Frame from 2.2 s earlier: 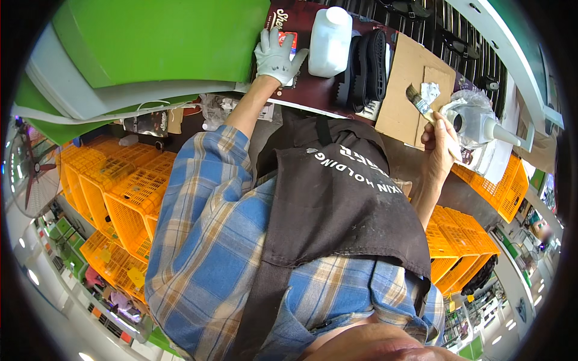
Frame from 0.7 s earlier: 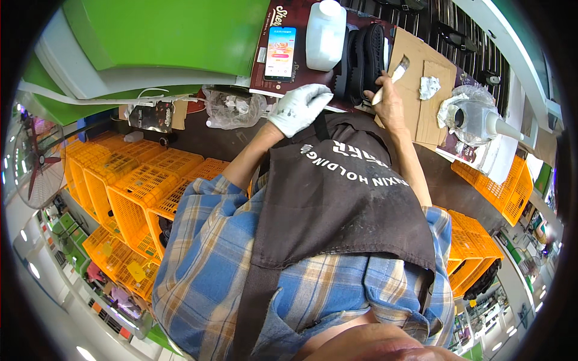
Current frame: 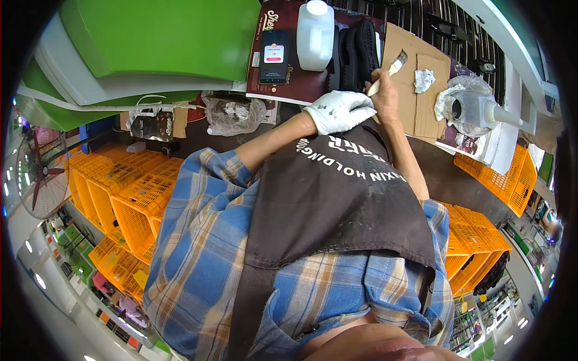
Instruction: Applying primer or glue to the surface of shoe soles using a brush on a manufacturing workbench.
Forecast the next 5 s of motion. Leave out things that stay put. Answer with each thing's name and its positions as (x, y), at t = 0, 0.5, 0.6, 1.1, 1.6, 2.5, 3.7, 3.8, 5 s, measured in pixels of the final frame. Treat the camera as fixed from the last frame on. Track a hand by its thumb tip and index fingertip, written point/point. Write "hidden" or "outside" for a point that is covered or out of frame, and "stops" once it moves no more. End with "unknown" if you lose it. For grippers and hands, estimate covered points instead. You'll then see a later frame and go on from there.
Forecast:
wooden-handled glue brush: (386, 76) (386, 75) (386, 76) (386, 77) (386, 77) (414, 98) (461, 128) (457, 124) (460, 121)
black rubber shoe sole: (368, 52) (368, 52) (368, 52) (368, 52) (368, 52) (373, 84) (399, 90) (401, 90) (414, 97)
left hand: (370, 113)/(368, 106) (310, 93)/(305, 88) (297, 86)/(285, 74) (292, 76)/(272, 59) (290, 74)/(272, 59) (369, 71)/(385, 82) (407, 90)/(414, 97) (405, 80)/(417, 95) (414, 59)/(438, 103)
right hand: (368, 83)/(374, 74) (367, 83)/(374, 73) (367, 83)/(375, 73) (368, 83)/(374, 73) (368, 84)/(374, 74) (405, 95)/(404, 87) (458, 123)/(460, 121) (454, 122)/(457, 118) (464, 125)/(460, 113)

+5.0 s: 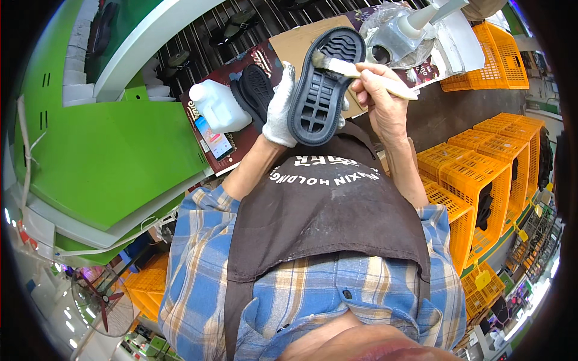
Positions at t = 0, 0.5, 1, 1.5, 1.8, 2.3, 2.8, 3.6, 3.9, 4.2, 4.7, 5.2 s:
wooden-handled glue brush: (363, 74) (339, 102) (328, 108) (375, 76) (383, 71) (314, 96) (315, 76) (349, 66) (368, 61) (363, 65) (356, 91) (365, 73)
black rubber shoe sole: (323, 87) (313, 73) (327, 111) (313, 98) (273, 69) (298, 75) (318, 88) (308, 98) (306, 98) (309, 92) (293, 64) (258, 61)
left hand: (280, 67)/(335, 77) (270, 55)/(317, 58) (304, 75)/(335, 102) (286, 70)/(318, 89) (311, 84)/(294, 47) (326, 83)/(314, 65) (344, 121)/(334, 100) (272, 69)/(318, 87) (269, 72)/(311, 82) (280, 79)/(307, 75) (279, 67)/(278, 46) (310, 93)/(295, 55)
right hand: (367, 74)/(358, 66) (342, 99)/(331, 94) (338, 107)/(327, 103) (390, 81)/(379, 77) (399, 76)/(385, 61) (303, 101)/(308, 88) (308, 81)/(303, 74) (353, 78)/(341, 76) (363, 66)/(357, 61) (349, 62)/(350, 63) (347, 87)/(343, 88) (355, 73)/(353, 72)

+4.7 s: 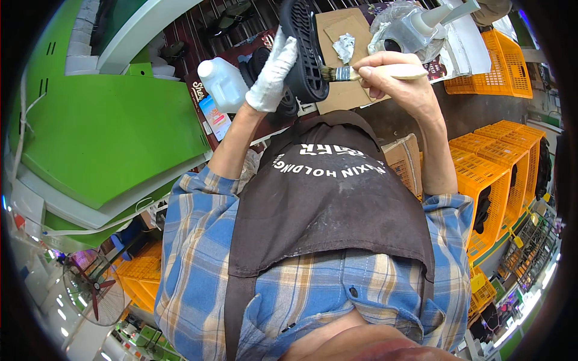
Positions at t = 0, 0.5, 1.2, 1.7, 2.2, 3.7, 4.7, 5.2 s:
wooden-handled glue brush: (372, 73) (382, 56) (363, 73) (397, 52) (384, 62) (349, 62) (395, 71) (408, 68)
black rubber shoe sole: (304, 47) (268, 39) (294, 70) (286, 44) (312, 94) (309, 69) hidden hidden
left hand: (293, 45)/(292, 25) (324, 71)/(311, 32) (290, 44)/(286, 23) (306, 72)/(303, 42) (278, 55)/(313, 68) (280, 60)/(310, 57) (298, 85)/(279, 74) (281, 88)/(262, 72)
right hand: (364, 68)/(359, 70) (373, 54)/(369, 55) (351, 67)/(347, 72) (406, 51)/(388, 46) (377, 77)/(365, 68) (351, 64)/(344, 59) (397, 70)/(390, 64) (401, 66)/(397, 62)

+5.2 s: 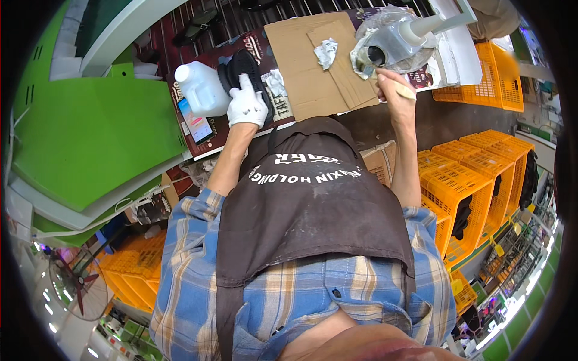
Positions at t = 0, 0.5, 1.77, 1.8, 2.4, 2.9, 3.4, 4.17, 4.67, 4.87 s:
wooden-handled glue brush: (388, 79) (390, 67) (386, 58) (383, 58) (333, 88) (322, 88) (346, 92) (327, 70) (306, 69) (326, 50)
black rubber shoe sole: (250, 83) (249, 47) (318, 71) (318, 71) (303, 57) (300, 89) (298, 103) (272, 53) (297, 69) (313, 80)
left hand: (259, 92)/(241, 76) (265, 83)/(249, 65) (279, 56)/(325, 70) (280, 57)/(325, 71) (269, 40)/(306, 43) (288, 48)/(318, 76) (280, 72)/(307, 74) (301, 62)/(308, 38) (332, 98)/(325, 80) (327, 117)/(334, 83)
right hand: (382, 77)/(378, 73) (383, 59)/(383, 63) (395, 62)/(387, 52) (390, 60)/(382, 51) (337, 85)/(325, 78) (327, 87)/(315, 83) (361, 95)/(351, 88) (318, 74)/(324, 63) (301, 73)/(295, 62) (324, 57)/(316, 51)

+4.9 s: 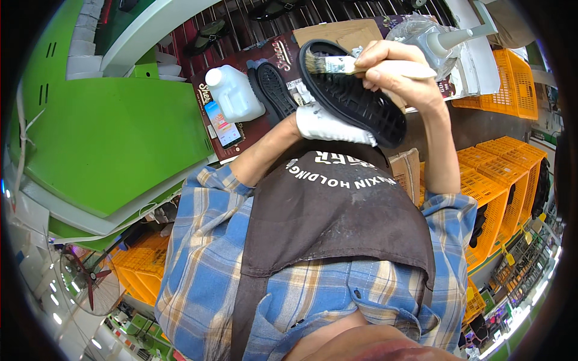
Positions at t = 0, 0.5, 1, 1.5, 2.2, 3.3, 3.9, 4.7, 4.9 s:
wooden-handled glue brush: (368, 67) (390, 90) (409, 67) (394, 79) (403, 80) (397, 84) (407, 81) (388, 78) (364, 109)
black rubber shoe sole: (352, 94) (334, 90) (333, 93) (334, 76) (286, 51) (301, 64) (328, 104) (328, 97) (324, 89)
left hand: (364, 130)/(370, 96) (312, 58)/(349, 78) (301, 57)/(342, 71) (326, 72)/(330, 50) (342, 87)/(337, 48) (327, 81)/(328, 51) (294, 70)/(335, 76) (297, 73)/(334, 83) (294, 73)/(323, 72)
right hand: (368, 74)/(358, 66) (397, 100)/(387, 99) (402, 71)/(397, 64) (389, 72)/(381, 73) (394, 74)/(390, 74) (415, 72)/(395, 73) (400, 86)/(396, 77) (382, 81)/(374, 77) (364, 110)/(358, 102)

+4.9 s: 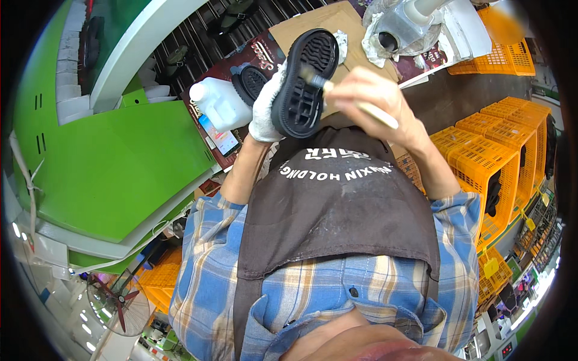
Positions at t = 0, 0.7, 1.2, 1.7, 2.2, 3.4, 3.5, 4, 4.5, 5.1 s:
wooden-handled glue brush: (347, 97) (437, 59) (418, 65) (389, 68) (387, 66) (332, 73) (328, 75) (325, 76) (330, 76) (330, 77)
black rubber shoe sole: (305, 83) (296, 15) hidden hidden hidden hidden hidden hidden hidden hidden
black rubber shoe sole: (255, 85) (255, 85) (255, 85) (255, 85) (261, 104) (274, 94) stops
left hand: (272, 73)/(301, 66) (249, 18)/(311, 8) outside (282, 121)/(263, 129) (290, 105)/(280, 99) (250, 154)/(242, 152) (246, 156)/(232, 152) (252, 151)/(237, 145) (251, 149)/(232, 145) (252, 149)/(229, 145)
right hand: (347, 98)/(339, 91) (445, 61)/(434, 51) (420, 64)/(412, 55) (394, 66)/(386, 59) (390, 64)/(384, 58) (333, 70)/(328, 67) (330, 72)/(325, 68) (326, 72)/(321, 69) (330, 73)/(327, 69) (331, 74)/(326, 70)

